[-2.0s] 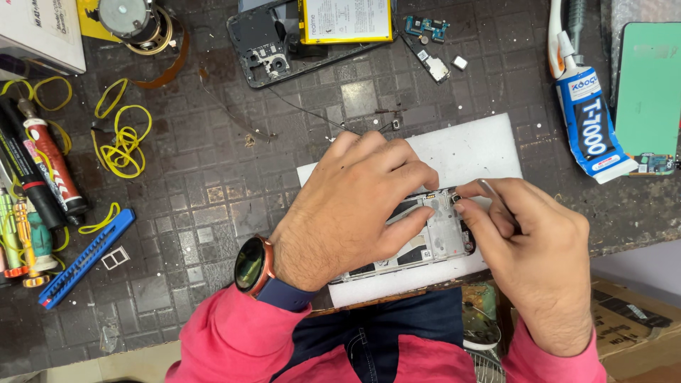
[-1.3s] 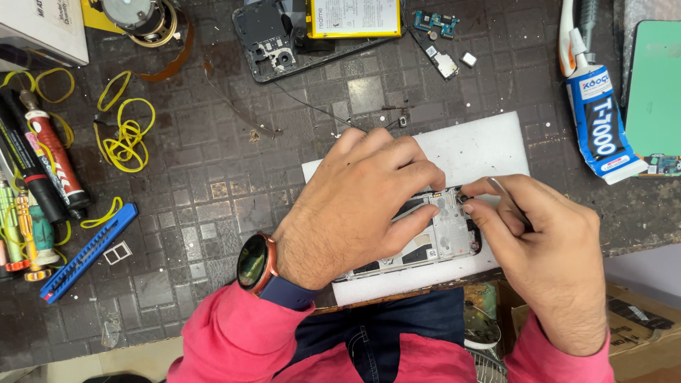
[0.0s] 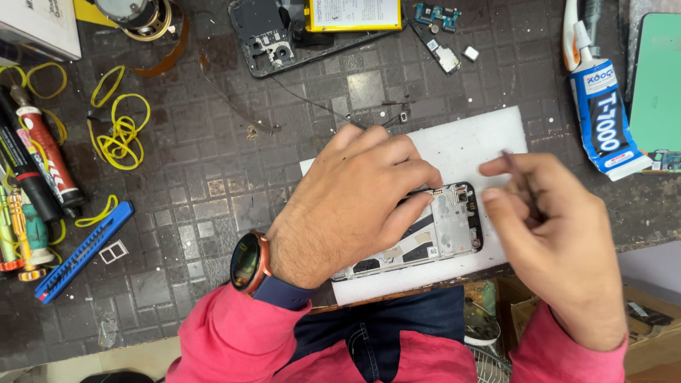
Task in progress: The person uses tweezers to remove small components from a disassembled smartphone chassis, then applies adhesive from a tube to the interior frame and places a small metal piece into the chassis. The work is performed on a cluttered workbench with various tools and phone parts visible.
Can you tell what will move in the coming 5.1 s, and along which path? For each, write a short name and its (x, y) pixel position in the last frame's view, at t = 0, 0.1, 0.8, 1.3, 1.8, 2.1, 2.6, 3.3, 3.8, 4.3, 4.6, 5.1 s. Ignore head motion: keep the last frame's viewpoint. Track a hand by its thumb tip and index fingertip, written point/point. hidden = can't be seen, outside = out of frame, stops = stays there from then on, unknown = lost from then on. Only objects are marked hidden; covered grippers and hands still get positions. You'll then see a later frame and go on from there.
metal tweezers: (525, 186) (551, 167) (556, 212) (559, 208) (552, 204) (553, 208) outside outside outside outside outside hidden
left hand: (430, 202)/(429, 186) (426, 202)/(424, 187) (417, 205)/(407, 199) (417, 203)/(409, 198) (423, 204)/(416, 170) (418, 207)/(412, 170) (419, 206)/(408, 170) (421, 201)/(411, 164) (420, 201)/(409, 165) (420, 200)/(409, 164) (419, 201)/(408, 165) (426, 199)/(413, 141)
right hand: (489, 192)/(491, 170) (538, 183)/(518, 172) (569, 199)/(548, 188) (558, 205)/(537, 194) (553, 198)/(531, 187) (555, 200)/(531, 192) (632, 193)/(631, 188) outside outside outside outside outside

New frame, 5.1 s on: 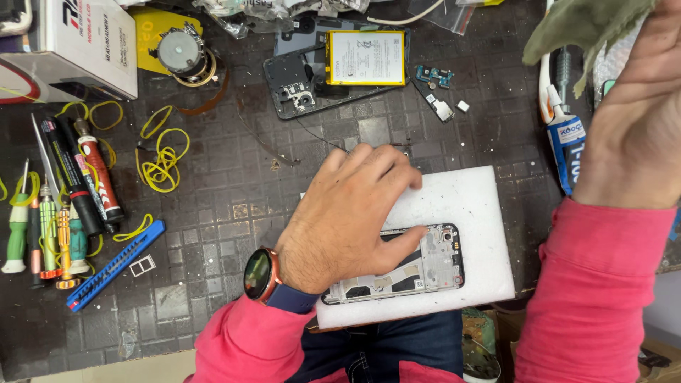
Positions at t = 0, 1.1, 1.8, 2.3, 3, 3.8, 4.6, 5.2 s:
metal tweezers: hidden (634, 203) hidden hidden (562, 296) (539, 304) hidden hidden
green cleaning cloth: (583, 27) (432, 192) (380, 155) (400, 171) (473, 288) (501, 304) (479, 248) (471, 258)
left hand: (423, 232)/(412, 182) (416, 189)/(415, 179) (382, 162)/(366, 158) (400, 175)/(387, 171) (453, 302)/(468, 268) (455, 303)/(458, 284) (430, 233)/(431, 217) (423, 236)/(421, 232)
right hand: outside (662, 225)/(653, 224) (417, 248)/(427, 227) (511, 201)/(514, 199) (484, 283)/(519, 271) (477, 292)/(506, 285) (468, 250)/(472, 233) (455, 248)/(455, 234)

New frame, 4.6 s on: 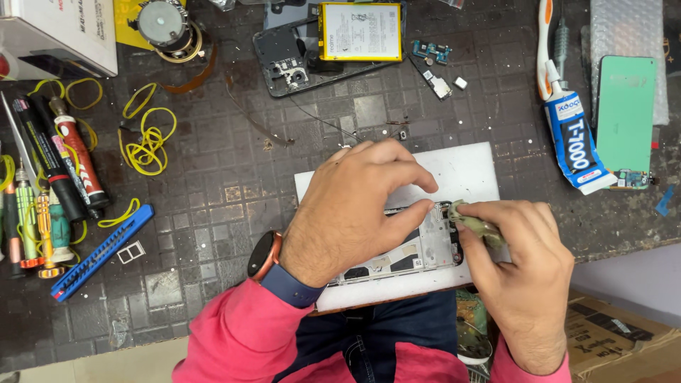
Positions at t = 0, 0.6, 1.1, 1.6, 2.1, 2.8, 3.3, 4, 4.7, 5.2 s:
metal tweezers: hidden hidden hidden hidden hidden hidden hidden (442, 148) (415, 124) (417, 124)
green cleaning cloth: (476, 223) (468, 234) (467, 229) (468, 231) (517, 226) (520, 53) stops
small rectangular earpiece speaker: (402, 134) (402, 134) (402, 134) (402, 134) (402, 134) (402, 134) (402, 134) (402, 134) (400, 119) (398, 124)
left hand: (426, 208)/(427, 192) (419, 213)/(416, 208) (420, 213)/(433, 202) (415, 215)/(437, 206) (419, 215)/(438, 206) (417, 213)/(422, 202) (423, 209)/(425, 202) (340, 109)/(331, 103) (355, 111)/(347, 104) (392, 143)/(385, 116)
right hand: (464, 226)/(469, 208) (451, 225)/(452, 209) (451, 227)/(453, 208) (451, 228)/(453, 208) (495, 215)/(507, 202) (591, 77)/(580, 63) (608, 88)/(582, 72) (423, 145)/(421, 130) (416, 129)/(417, 112) (414, 126)/(415, 117)

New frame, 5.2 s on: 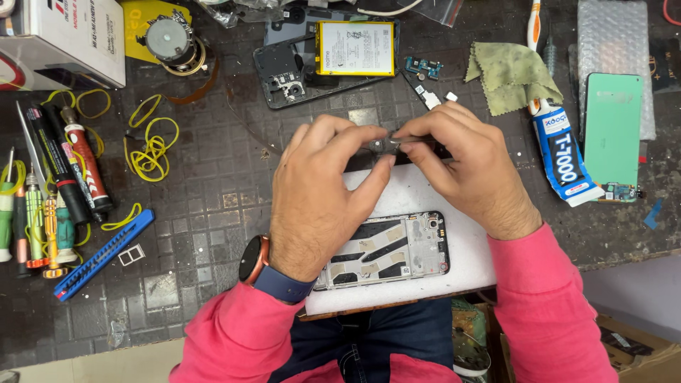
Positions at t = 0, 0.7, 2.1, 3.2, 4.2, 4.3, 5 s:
metal tweezers: (410, 141) (411, 147) (480, 250) (481, 255) (523, 214) stops
small rectangular earpiece speaker: (392, 141) (394, 150) (443, 248) (440, 245) stops
left hand: (385, 160)/(378, 135) (388, 159)/(382, 148) (400, 175)/(401, 164) (403, 173)/(402, 162) (403, 172)/(402, 163) (403, 173)/(402, 162) (417, 212)/(422, 194)
right hand: (407, 144)/(408, 135) (404, 152)/(408, 140) (448, 266)/(453, 246) (456, 254)/(458, 234) (525, 207)/(500, 218) (523, 206)/(498, 217) (516, 205)/(498, 218)

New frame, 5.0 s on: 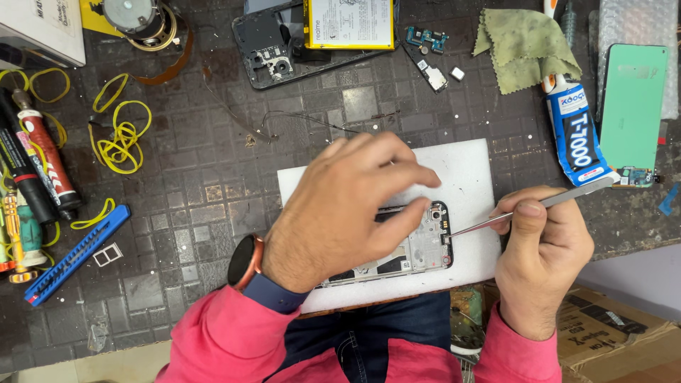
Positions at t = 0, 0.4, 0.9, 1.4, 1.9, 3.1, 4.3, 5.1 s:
left hand: (423, 207)/(429, 187) (421, 226)/(432, 214) (430, 225)/(432, 199) (429, 223)/(431, 200) (430, 224)/(431, 202) (424, 229)/(425, 217) (427, 224)/(426, 214) (428, 224)/(429, 211)
right hand: (531, 197)/(507, 209) (531, 196)/(507, 208) (536, 192)/(513, 197) (525, 195)/(509, 199) (523, 191)/(509, 198) (546, 190)/(524, 197) stops

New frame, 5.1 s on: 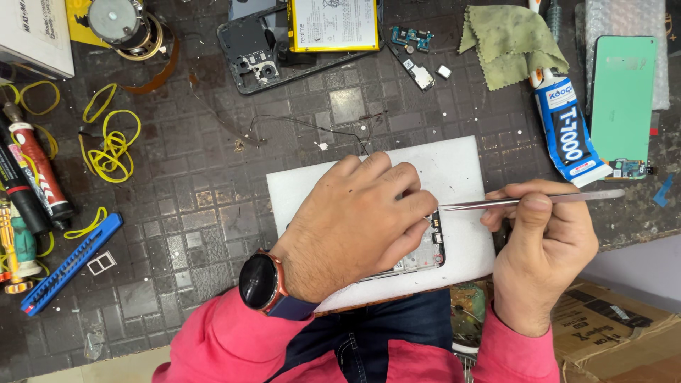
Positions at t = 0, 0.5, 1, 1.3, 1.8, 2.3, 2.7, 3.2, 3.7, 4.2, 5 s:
metal tweezers: (530, 200) (530, 201) (533, 201) (539, 202) (577, 126) (425, 41) (429, 24) (419, 37) (495, 29) (436, 104) (429, 130)
small round vibration motor: (410, 49) (410, 49) (410, 49) (410, 49) (410, 49) (408, 49) (407, 48) (409, 48) (454, 45) (405, 118) (394, 145)
left hand: (420, 224)/(420, 211) (421, 224)/(417, 209) (420, 227)/(418, 204) (419, 231)/(417, 203) (397, 172)/(385, 163) (226, 201)/(298, 156) (136, 227)/(254, 159) (161, 205)/(253, 155) (313, 125)/(313, 128) (372, 141)/(365, 127) (390, 152)/(386, 133)
right hand: (537, 189)/(515, 196) (539, 189)/(517, 196) (543, 191)/(518, 196) (551, 196)/(522, 201) (535, 139)/(520, 144) (409, 57)/(418, 42) (414, 47)/(420, 35) (410, 41)/(424, 39) (485, 45)/(485, 41) (414, 109)/(429, 79) (401, 143)/(417, 116)

